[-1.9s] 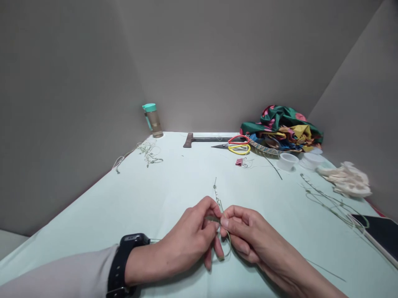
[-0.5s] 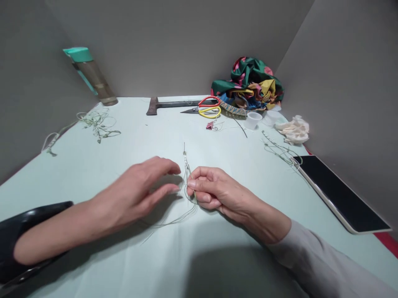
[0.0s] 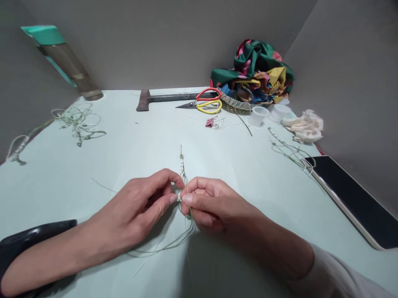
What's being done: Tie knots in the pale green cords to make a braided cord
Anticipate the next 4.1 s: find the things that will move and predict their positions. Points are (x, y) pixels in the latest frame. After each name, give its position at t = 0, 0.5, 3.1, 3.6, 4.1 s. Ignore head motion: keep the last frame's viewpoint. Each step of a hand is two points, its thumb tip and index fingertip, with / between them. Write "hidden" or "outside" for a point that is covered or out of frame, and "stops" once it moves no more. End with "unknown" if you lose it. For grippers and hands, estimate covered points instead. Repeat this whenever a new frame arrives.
left hand: (176, 190)/(180, 198) (180, 193)/(183, 206) (170, 195)/(179, 196) (174, 195)/(182, 202) (182, 194)/(176, 209)
right hand: (168, 203)/(187, 199) (171, 198)/(186, 197) (184, 211)/(184, 193) (189, 210)/(186, 193) (187, 207)/(183, 195)

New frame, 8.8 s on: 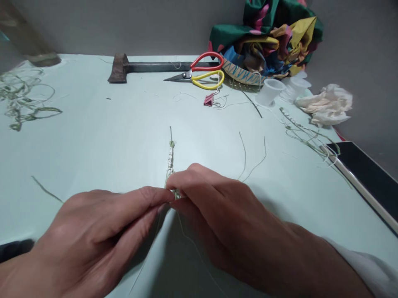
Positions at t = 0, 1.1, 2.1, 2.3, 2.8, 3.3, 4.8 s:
pale green beaded cord bundle: (171, 174) (171, 174) (168, 174) (172, 174) (174, 176) (171, 180) (170, 185)
right hand: (186, 198)/(177, 216) (191, 205)/(178, 223) (164, 198)/(175, 214) (159, 194)/(185, 215) (175, 197)/(173, 217) (178, 189)/(177, 203) (173, 201)/(162, 212)

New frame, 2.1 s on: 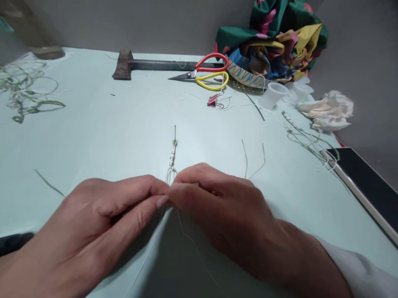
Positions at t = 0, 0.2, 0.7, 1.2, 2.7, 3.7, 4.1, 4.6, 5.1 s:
pale green beaded cord bundle: (171, 172) (175, 172) (177, 174) (174, 178) (172, 183) (178, 167) (176, 170) stops
left hand: (164, 192)/(168, 211) (163, 194)/(169, 214) (163, 196)/(179, 194) (122, 205)/(140, 198) (167, 221)/(161, 250) (168, 179)/(181, 179) (159, 181)/(174, 194) (168, 181)/(172, 199) (169, 182)/(173, 191)
right hand: (167, 196)/(177, 212) (162, 192)/(187, 213) (178, 195)/(175, 215) (181, 187)/(179, 202) (175, 199)/(163, 210) (182, 184)/(180, 196) (184, 183)/(178, 198) stops

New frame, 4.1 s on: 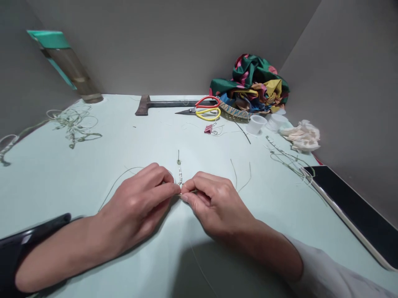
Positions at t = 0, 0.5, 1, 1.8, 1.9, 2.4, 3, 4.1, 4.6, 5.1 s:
left hand: (168, 189)/(178, 200) (175, 190)/(177, 205) (175, 192)/(178, 200) (179, 191)/(179, 202) (176, 189)/(178, 201) (174, 184)/(168, 191) (178, 194)/(177, 204) (169, 186)/(164, 200) (170, 183)/(162, 196) (169, 186)/(161, 199)
right hand: (186, 193)/(182, 204) (186, 193)/(182, 205) (187, 192)/(182, 204) (185, 193)/(183, 202) (185, 192)/(184, 203) (187, 192)/(184, 203) (186, 193)/(183, 204) (184, 198)/(177, 209) (183, 199)/(175, 209) (181, 201)/(176, 213)

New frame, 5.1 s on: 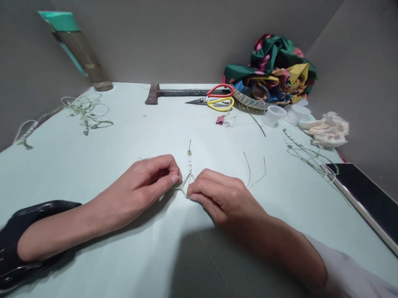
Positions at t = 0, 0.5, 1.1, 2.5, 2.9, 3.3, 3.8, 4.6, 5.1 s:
left hand: (181, 175)/(172, 187) (181, 181)/(172, 198) (181, 188)/(188, 195) (169, 165)/(168, 166) (181, 147)/(179, 158) (178, 148)/(178, 156) (162, 153)/(160, 158) (171, 208)/(198, 204) (177, 200)/(194, 201)
right hand: (192, 191)/(187, 202) (200, 190)/(197, 209) (203, 191)/(200, 200) (204, 198)/(210, 216) (214, 209)/(217, 210) (223, 211)/(225, 206) (191, 199)/(196, 216) (192, 199)/(187, 213) (202, 203)/(200, 222)

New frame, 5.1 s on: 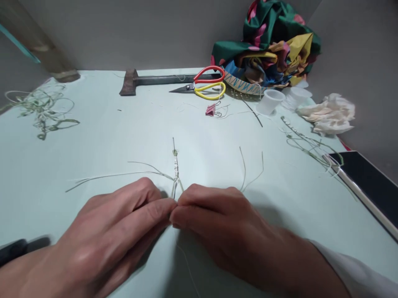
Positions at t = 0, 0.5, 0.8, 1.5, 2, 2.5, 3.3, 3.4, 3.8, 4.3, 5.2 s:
pale green beaded cord bundle: (176, 181) (173, 182) (174, 182) (173, 185) (169, 183) (173, 186) (163, 188) (164, 184) (161, 183) (164, 183) (169, 179)
right hand: (189, 218)/(189, 242) (190, 200)/(187, 218) (206, 180)/(196, 196) (176, 226)/(186, 225) (183, 250)/(182, 247) (191, 274)/(203, 294) (197, 142)/(182, 154) (181, 195)/(175, 200) (161, 211)/(159, 200) (174, 194)/(171, 208) (167, 190)/(173, 205)

